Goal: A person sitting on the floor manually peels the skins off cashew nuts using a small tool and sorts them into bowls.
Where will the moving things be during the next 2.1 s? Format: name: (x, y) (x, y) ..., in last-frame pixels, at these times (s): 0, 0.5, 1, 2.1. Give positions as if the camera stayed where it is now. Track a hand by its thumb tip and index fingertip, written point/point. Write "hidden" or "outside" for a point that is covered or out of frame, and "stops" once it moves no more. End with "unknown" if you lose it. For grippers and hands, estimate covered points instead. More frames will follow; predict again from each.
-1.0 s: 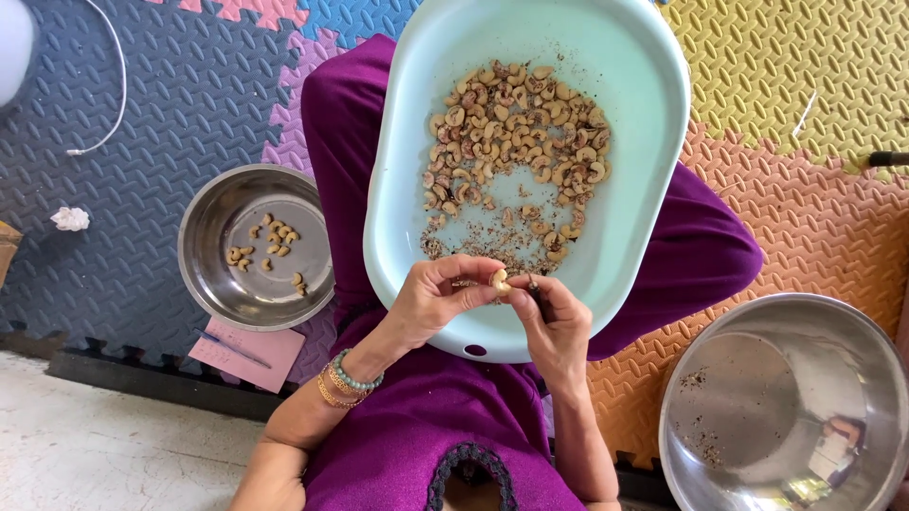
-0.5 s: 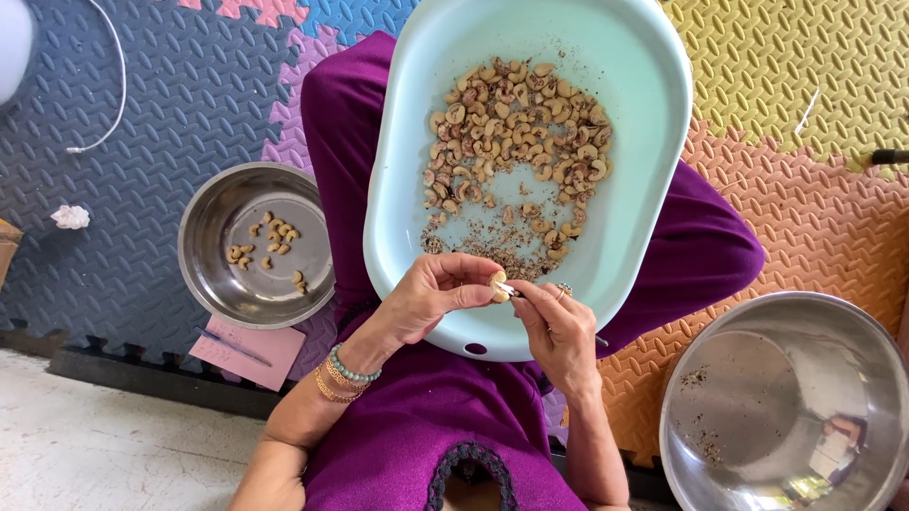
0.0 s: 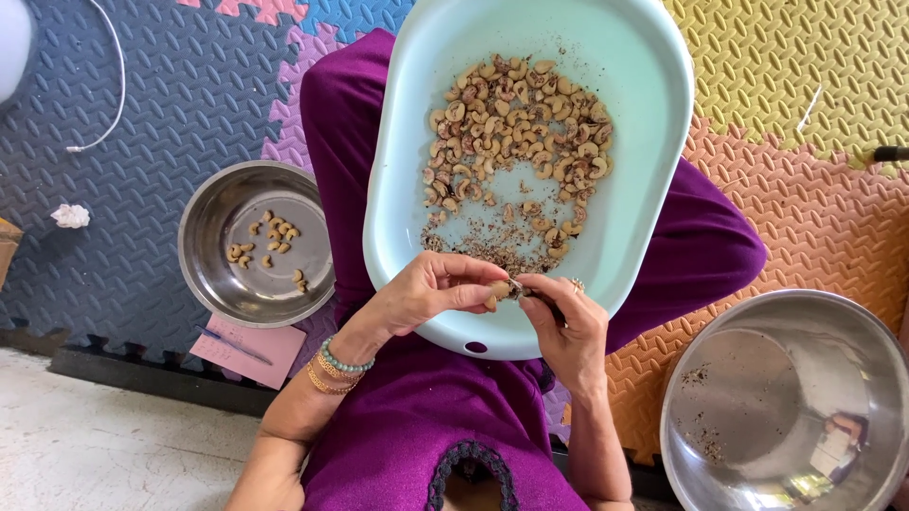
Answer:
pale cashew nut: (497, 292) (504, 287) (503, 285) (488, 275)
small metal peeling knife: (524, 291) (537, 298) (531, 296) (505, 293)
right hand: (524, 293)/(518, 279) (513, 293)/(516, 285) (504, 296)/(515, 283) (512, 302)/(501, 291)

